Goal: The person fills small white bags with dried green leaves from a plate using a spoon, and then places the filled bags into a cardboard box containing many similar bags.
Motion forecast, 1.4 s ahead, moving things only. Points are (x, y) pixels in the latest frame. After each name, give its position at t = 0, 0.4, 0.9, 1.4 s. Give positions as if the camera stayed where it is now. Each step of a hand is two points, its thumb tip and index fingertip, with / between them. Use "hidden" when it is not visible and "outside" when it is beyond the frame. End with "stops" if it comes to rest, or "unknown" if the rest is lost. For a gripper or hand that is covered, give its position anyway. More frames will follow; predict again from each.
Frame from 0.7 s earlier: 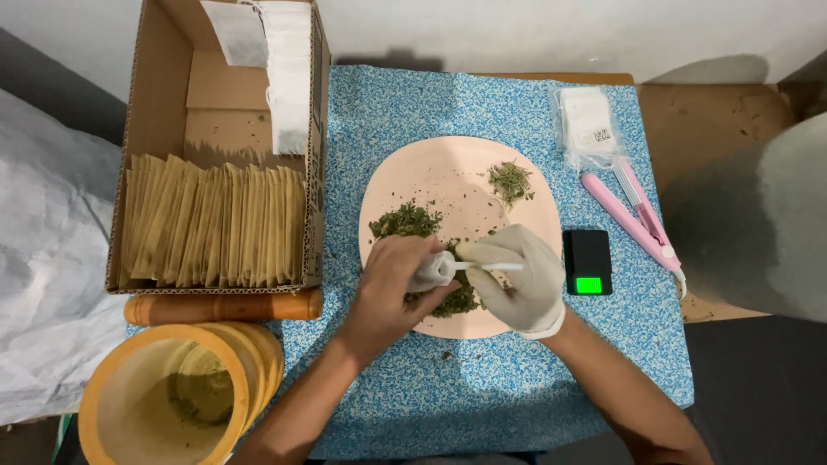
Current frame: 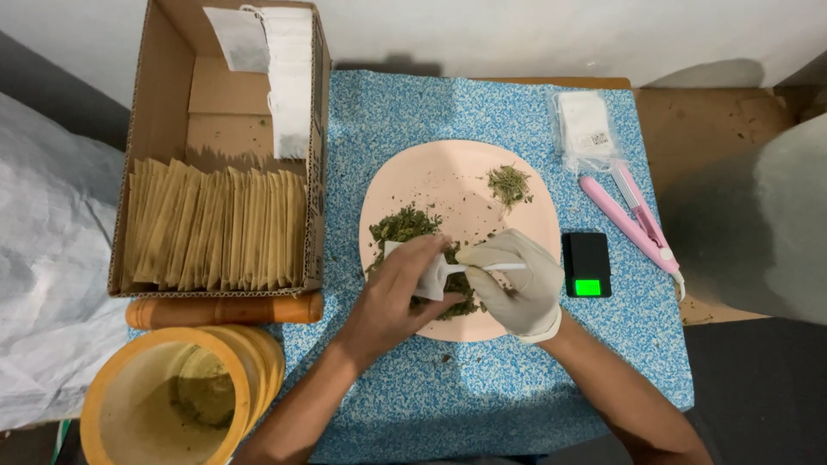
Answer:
white plastic spoon: (483, 267) (489, 266) (487, 273) (500, 274)
left hand: (460, 297)/(446, 240) (443, 287)/(441, 241) (460, 300)/(447, 242) (458, 294)/(451, 246)
right hand: (467, 257)/(464, 253) (469, 262)/(466, 257) (467, 263)/(461, 262) (486, 266)/(477, 266)

